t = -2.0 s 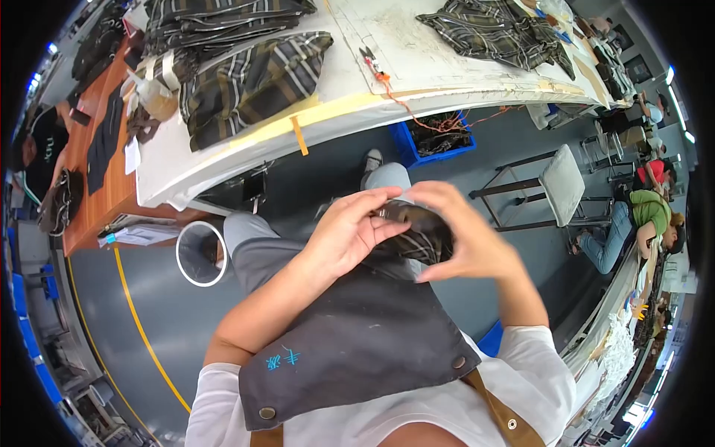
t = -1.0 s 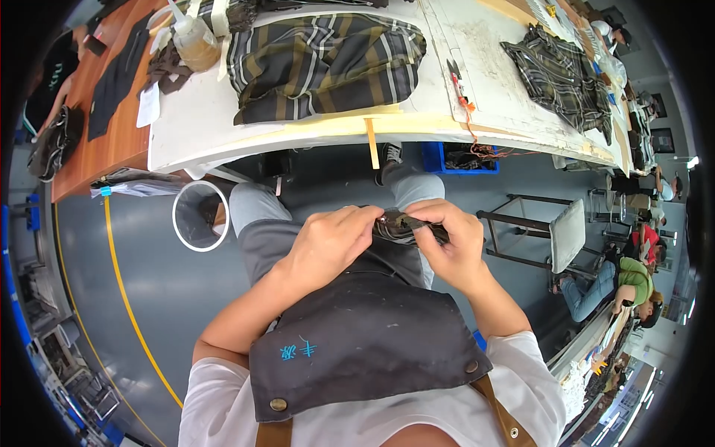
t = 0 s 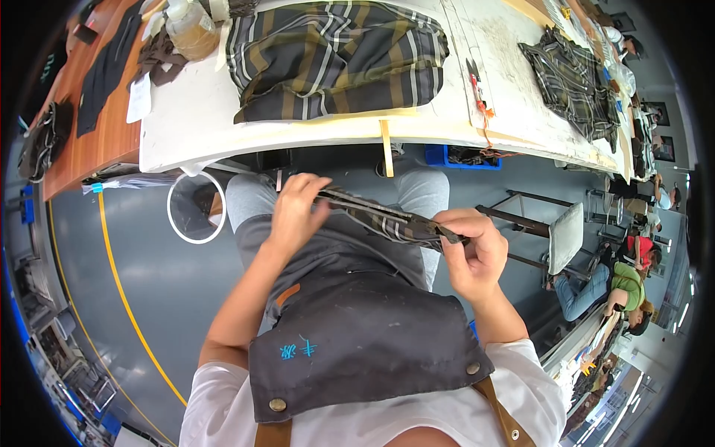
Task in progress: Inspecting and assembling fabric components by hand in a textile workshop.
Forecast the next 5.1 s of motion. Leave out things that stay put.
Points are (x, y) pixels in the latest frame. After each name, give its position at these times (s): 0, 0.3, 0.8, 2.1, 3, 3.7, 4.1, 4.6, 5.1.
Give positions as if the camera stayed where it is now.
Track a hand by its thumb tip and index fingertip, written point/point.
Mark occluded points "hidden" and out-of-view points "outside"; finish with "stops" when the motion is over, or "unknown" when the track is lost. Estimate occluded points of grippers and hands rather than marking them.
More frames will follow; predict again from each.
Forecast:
dark olive plaid fabric piece: (393, 223) (393, 216) (394, 207) (373, 219) (378, 216) (381, 215) (378, 206) (382, 201) (382, 200)
left hand: (322, 202)/(323, 187) (372, 213)/(369, 205) (386, 233)/(387, 220) (374, 193)/(383, 196) (376, 177)/(386, 187) (377, 177)/(390, 183) (374, 165)/(385, 172) (381, 155)/(369, 168) (378, 177)/(371, 170)
right hand: (440, 231)/(445, 225) (421, 231)/(423, 220) (414, 219)/(417, 206) (395, 201)/(399, 197) (399, 189)/(400, 194) (404, 183)/(404, 187) (401, 175)/(403, 181) (391, 197)/(402, 192) (386, 173)/(390, 169)

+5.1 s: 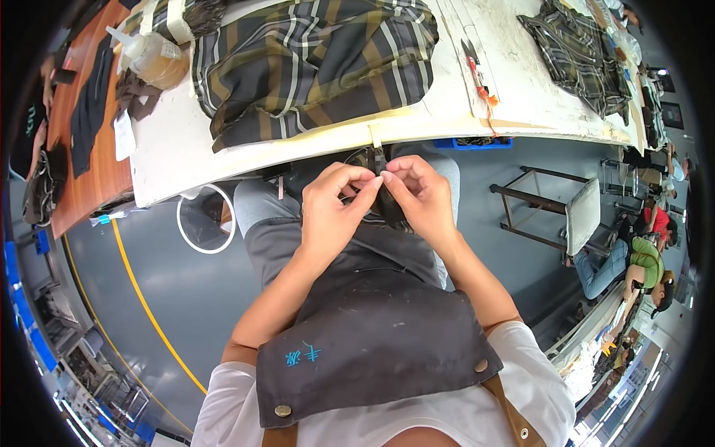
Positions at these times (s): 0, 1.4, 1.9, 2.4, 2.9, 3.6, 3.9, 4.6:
left hand: (376, 183)/(368, 176) (370, 177)/(369, 172) (370, 177)/(369, 174) (369, 177)/(369, 172) (370, 172)/(368, 170) (369, 163)/(367, 163) (367, 163)/(365, 165) (369, 157)/(368, 160)
right hand: (386, 176)/(389, 171) (385, 178)/(387, 174) (385, 176)/(389, 172) (386, 178)/(389, 172) (384, 173)/(385, 170) (380, 164)/(385, 159) (378, 159)/(383, 156) (387, 183)/(395, 189)

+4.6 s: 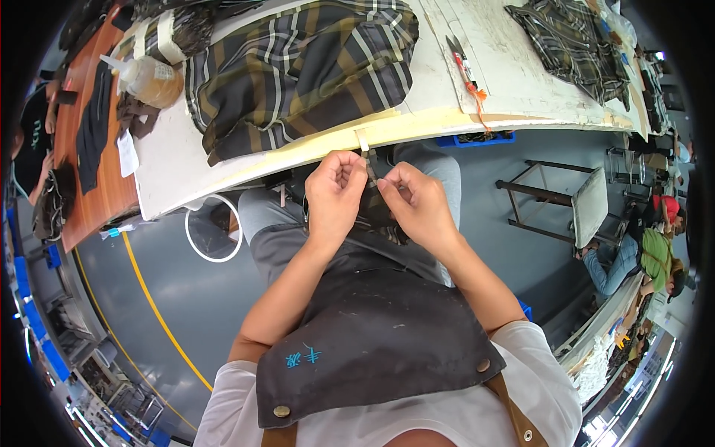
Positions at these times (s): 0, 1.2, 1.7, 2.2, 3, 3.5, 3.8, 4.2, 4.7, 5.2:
dark olive plaid fabric piece: (375, 210) (384, 223) (382, 214) (384, 216) (381, 221) (377, 233) (385, 247) (380, 276) (366, 279) (375, 281)
left hand: (361, 161)/(361, 165) (374, 193)/(367, 191) (348, 169)/(345, 152) (358, 155)/(363, 164) (351, 152)/(354, 160) (351, 233)/(344, 223) (358, 257)/(365, 242) (348, 311)/(378, 267) (339, 282)/(373, 250) (343, 274)/(378, 247)
right hand: (381, 186)/(389, 192) (385, 189)/(389, 183) (379, 172)/(384, 168) (374, 155)/(377, 159) (369, 180)/(373, 167) (409, 255)/(403, 238) (415, 261)/(408, 246) (413, 271)/(407, 262) (385, 301)/(387, 275) (369, 290)/(362, 260)

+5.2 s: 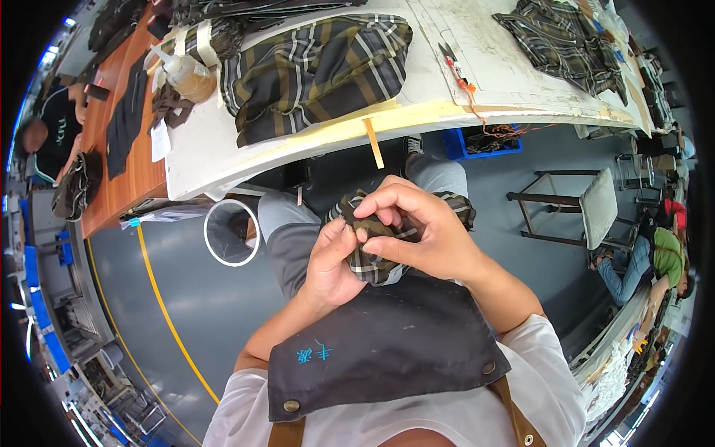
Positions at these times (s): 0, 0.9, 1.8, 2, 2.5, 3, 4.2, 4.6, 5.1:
dark olive plaid fabric piece: (378, 240) (396, 277) (445, 272) (444, 272) (481, 232) (458, 257) (388, 249) (385, 239) (383, 223)
left hand: (348, 229)/(381, 214) (353, 246)/(397, 227) (426, 241)/(453, 238) (428, 237)/(451, 232) (422, 279)/(411, 266) (462, 229)/(436, 228) (366, 238)/(395, 240) (374, 220)/(406, 218) (370, 199)/(395, 197)
right hand: (372, 249)/(364, 216) (383, 254)/(373, 232) (456, 252)/(462, 236) (455, 244)/(465, 234) (537, 186)/(546, 171) (463, 203)/(467, 206) (415, 254)/(428, 245) (408, 223)/(403, 214) (397, 194)/(397, 189)

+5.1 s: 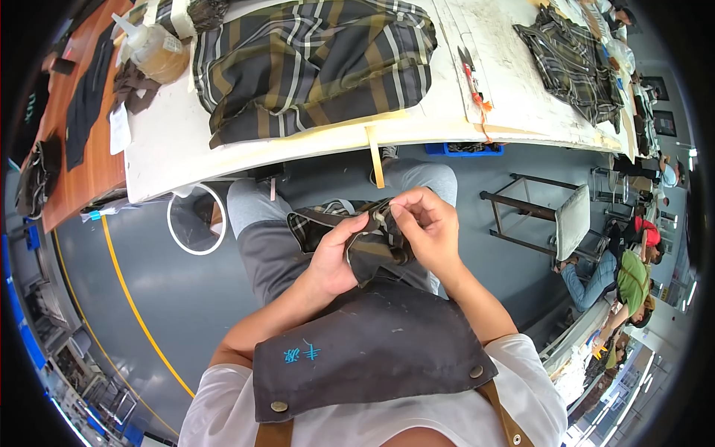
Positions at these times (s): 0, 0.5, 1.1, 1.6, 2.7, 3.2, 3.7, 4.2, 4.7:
dark olive plaid fabric piece: (373, 241) (371, 224) (369, 211) (374, 207) (379, 233) stops
left hand: (361, 214)/(388, 212) (365, 195)/(383, 195) (354, 173)/(376, 176) (370, 155)/(379, 153) (369, 189)/(366, 187) (366, 186)/(366, 182) stops
right hand: (392, 211)/(392, 206) (397, 191)/(395, 191) (391, 192)/(394, 182) (390, 196)/(395, 191) (380, 187)/(380, 178) stops

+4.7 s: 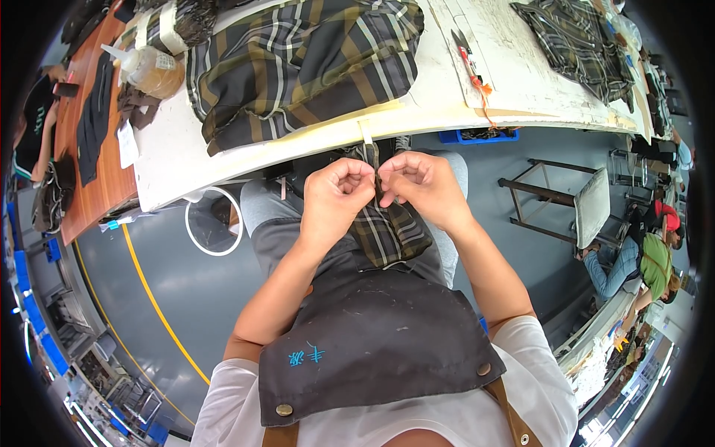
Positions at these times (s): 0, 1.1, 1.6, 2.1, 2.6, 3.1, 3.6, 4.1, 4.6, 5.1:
left hand: (370, 177)/(372, 176) (375, 184)/(375, 181) (377, 182)/(375, 178) (373, 179)/(371, 178) (370, 169)/(370, 166) (369, 163)/(367, 165) (369, 156)/(369, 158) (365, 157)/(365, 157) (369, 157)/(368, 159) (367, 160)/(357, 154)
right hand: (386, 180)/(381, 176) (389, 179)/(385, 178) (390, 178)/(386, 177) (384, 171)/(385, 166) (385, 171)/(385, 167) (384, 168)/(387, 167) (383, 160)/(384, 157) (380, 155)/(382, 149) (380, 163)/(384, 151) (381, 156)/(386, 149)

